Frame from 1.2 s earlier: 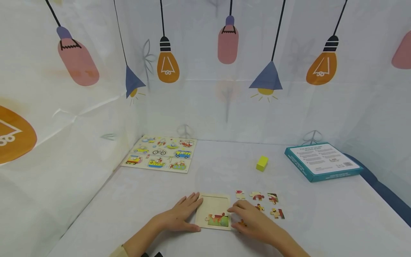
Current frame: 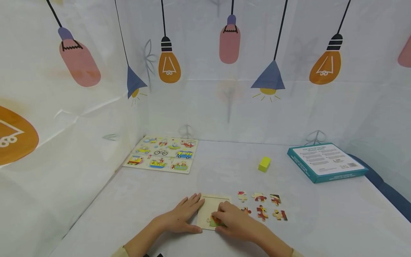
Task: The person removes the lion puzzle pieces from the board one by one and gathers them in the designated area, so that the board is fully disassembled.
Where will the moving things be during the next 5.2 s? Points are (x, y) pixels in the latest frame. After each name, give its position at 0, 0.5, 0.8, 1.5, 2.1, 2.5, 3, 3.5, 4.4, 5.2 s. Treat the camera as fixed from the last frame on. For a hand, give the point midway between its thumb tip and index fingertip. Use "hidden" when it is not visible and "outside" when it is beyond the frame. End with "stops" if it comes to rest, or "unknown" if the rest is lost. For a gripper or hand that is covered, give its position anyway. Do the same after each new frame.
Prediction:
light green and orange edge puzzle piece: (213, 222) (213, 222) (213, 222) (213, 221) (211, 221) (211, 222) (211, 221) (213, 219) (229, 217) (245, 221)
right hand: (214, 228) (212, 228) (212, 228) (212, 227) (208, 223) (210, 225) (208, 224) (213, 223) (228, 221) (245, 226)

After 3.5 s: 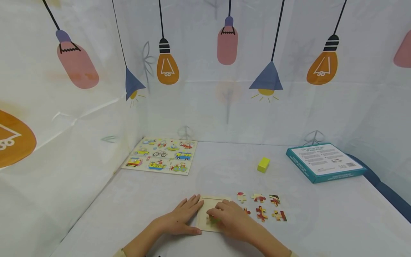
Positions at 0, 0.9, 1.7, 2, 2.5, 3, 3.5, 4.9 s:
light green and orange edge puzzle piece: (213, 221) (228, 218) (245, 222) (250, 224) (258, 226) (262, 230) (262, 232) hidden
right hand: (212, 224) (227, 222) (245, 226) (251, 229) (260, 233) (264, 238) (265, 239) (248, 228)

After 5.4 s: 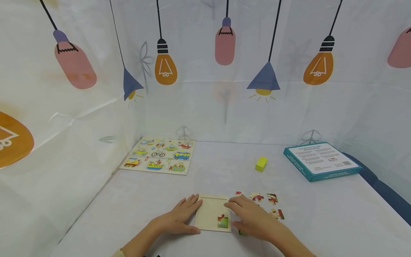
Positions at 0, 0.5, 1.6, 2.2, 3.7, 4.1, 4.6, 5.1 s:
green and brown corner puzzle piece: (223, 222) (223, 222) (222, 223) (223, 223) (228, 220) (235, 220) (249, 219) (263, 217)
right hand: (229, 219) (222, 229) (218, 232) (220, 231) (225, 225) (232, 227) (245, 226) (260, 223)

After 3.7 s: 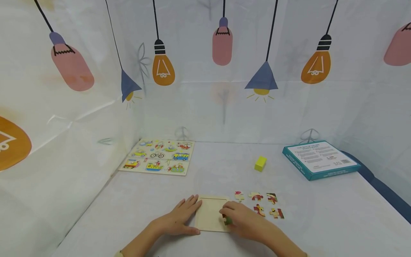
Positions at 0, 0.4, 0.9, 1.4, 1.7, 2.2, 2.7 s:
green and brown corner puzzle piece: (227, 220) (234, 220) (249, 219) (263, 217) (272, 218) (279, 228) (280, 230)
right hand: (224, 226) (231, 228) (244, 226) (260, 223) (269, 224) (277, 237) (278, 238)

